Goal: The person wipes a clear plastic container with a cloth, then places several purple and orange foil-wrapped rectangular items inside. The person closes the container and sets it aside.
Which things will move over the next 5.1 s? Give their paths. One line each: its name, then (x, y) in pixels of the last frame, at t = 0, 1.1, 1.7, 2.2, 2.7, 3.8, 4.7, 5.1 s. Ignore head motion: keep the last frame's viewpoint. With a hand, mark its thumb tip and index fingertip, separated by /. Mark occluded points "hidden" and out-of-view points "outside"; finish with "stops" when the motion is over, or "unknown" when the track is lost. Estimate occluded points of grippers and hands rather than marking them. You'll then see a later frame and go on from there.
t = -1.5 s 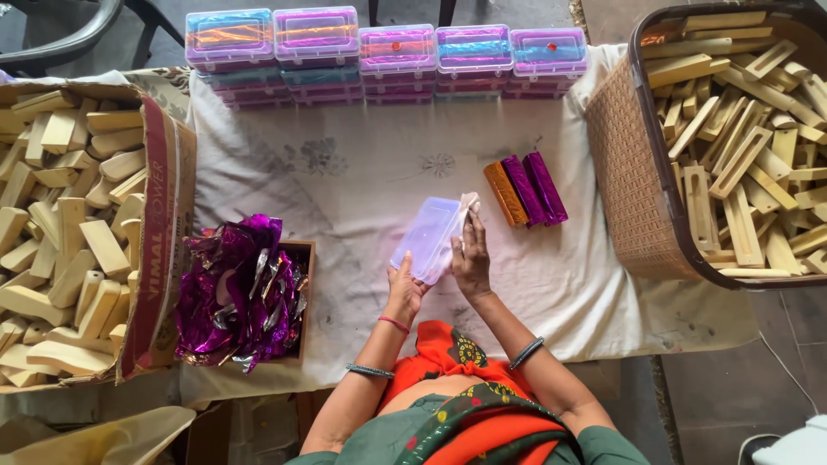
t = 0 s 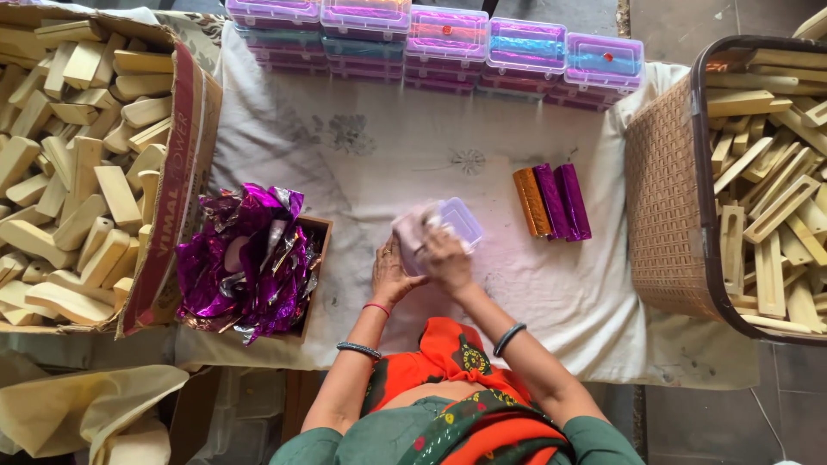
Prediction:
pale pink wiping cloth: (416, 231) (414, 249) (413, 254) (459, 210) (422, 229) (423, 225) (431, 265) (500, 240)
right hand: (421, 249)/(420, 226) (418, 264)/(414, 260) (421, 271)/(419, 267) (464, 217)/(461, 211) (416, 247)/(414, 234) (426, 243)/(425, 238) (441, 279)/(440, 275) (499, 242)/(508, 248)

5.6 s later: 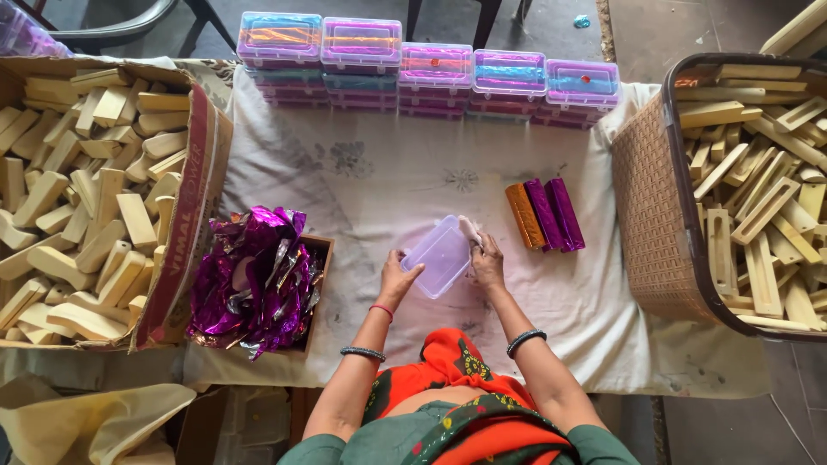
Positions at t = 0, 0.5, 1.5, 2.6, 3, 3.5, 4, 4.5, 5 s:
clear plastic hinged container: (437, 256) (453, 245) (453, 246) (425, 265) (429, 261) (416, 254) (430, 258) stops
pale pink wiping cloth: (472, 234) (503, 223) (483, 235) (431, 250) (463, 224) (464, 255) (480, 248) (502, 258) (513, 256)
left hand: (425, 266)/(401, 250) (441, 269)/(428, 224) (436, 272)/(429, 242) (436, 276)/(419, 252) (415, 243)/(408, 232) (385, 239)/(374, 239) (394, 256)/(390, 252) (397, 259)/(391, 248) (382, 258)/(394, 248)
right hand: (474, 243)/(475, 230) (511, 240)/(508, 225) (494, 224)/(484, 218) (441, 264)/(436, 256) (474, 226)/(463, 223) (471, 254)/(460, 249) (478, 252)/(478, 243) (494, 284)/(503, 264) (452, 288)/(451, 238)

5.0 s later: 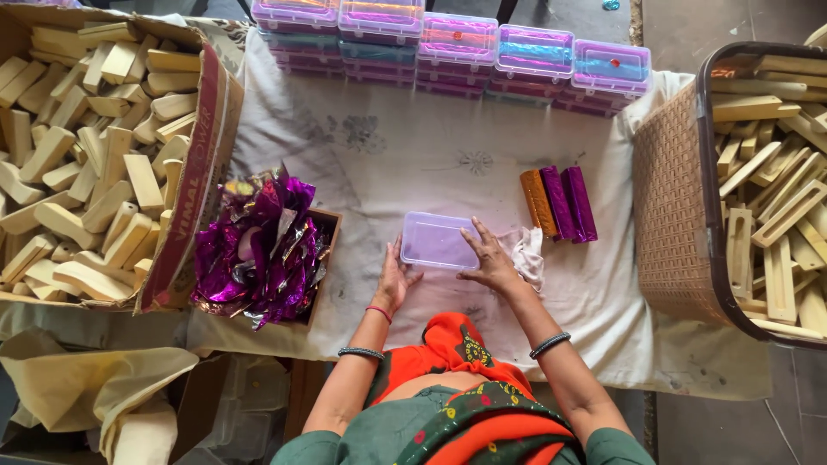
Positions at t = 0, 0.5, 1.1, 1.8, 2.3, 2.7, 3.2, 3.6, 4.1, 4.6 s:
clear plastic hinged container: (441, 242) (440, 239) (448, 234) stops
pale pink wiping cloth: (525, 256) (525, 256) (512, 262) (475, 246) (442, 240) (440, 247) (452, 240) (459, 244) (436, 240) (447, 249)
left hand: (388, 243)/(401, 233) (389, 242)/(401, 232) (412, 252)/(405, 237) (434, 271)/(413, 235) (434, 272)/(416, 234) stops
right hand: (458, 279)/(461, 228) (456, 263)/(463, 225) (507, 246)/(518, 232) (487, 236)/(498, 233) (441, 256)/(445, 233) (435, 262)/(424, 250) (436, 252)/(445, 242) (455, 257)/(476, 247) (425, 252)/(430, 231) (441, 267)/(440, 261)

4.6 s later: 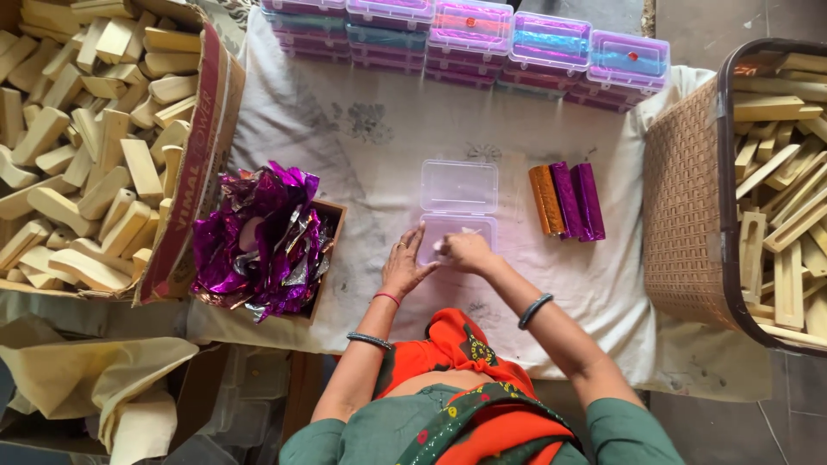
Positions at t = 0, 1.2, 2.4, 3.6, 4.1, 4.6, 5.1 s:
pale pink wiping cloth: (452, 242) (510, 223) (489, 224) (603, 267) (618, 281) stops
right hand: (443, 259)/(443, 253) (477, 240)/(479, 234) (473, 251)/(475, 253) (594, 278)/(601, 272) (533, 208)/(549, 196) (531, 211)/(546, 204) (556, 200)/(566, 193)

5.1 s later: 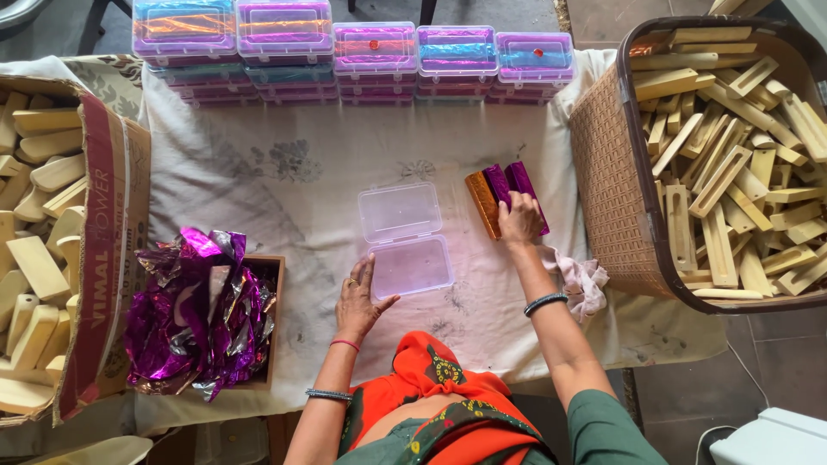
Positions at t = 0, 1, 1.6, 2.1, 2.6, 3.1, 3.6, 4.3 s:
purple foil-wrapped bar: (526, 196) (525, 198) (542, 201) (450, 265) (415, 256) (421, 270) (420, 269) (411, 255)
right hand: (500, 201)/(509, 193) (520, 209)/(534, 200) (537, 208)/(546, 201) (462, 282)/(447, 260) (422, 269)/(422, 256) (424, 278)/(421, 266) (424, 277)/(418, 262) (416, 258)/(405, 242)

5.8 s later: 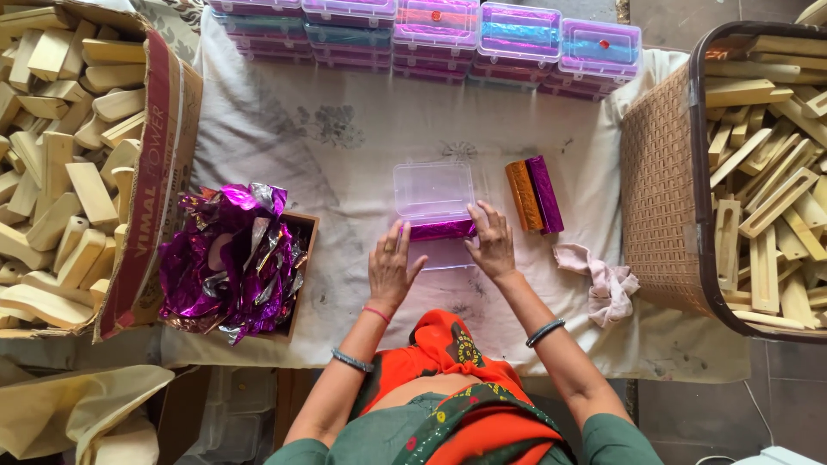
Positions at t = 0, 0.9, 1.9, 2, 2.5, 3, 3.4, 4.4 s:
orange foil-wrapped bar: (523, 196) (523, 196) (523, 196) (523, 196) (523, 196) (520, 194) (511, 208) (439, 245)
left hand: (426, 258)/(407, 224) (413, 242)/(410, 220) (403, 247)/(386, 237) (398, 251)/(389, 245) (401, 258)/(393, 248) (398, 256)/(394, 249) (397, 255)/(393, 247) (409, 268)/(393, 247)
right hand: (466, 245)/(469, 208) (474, 235)/(468, 210) (545, 205)/(548, 198) (554, 202)/(560, 195) (517, 205)/(533, 197) (513, 208)/(532, 199) (512, 216)/(518, 211) (451, 256)/(448, 240)

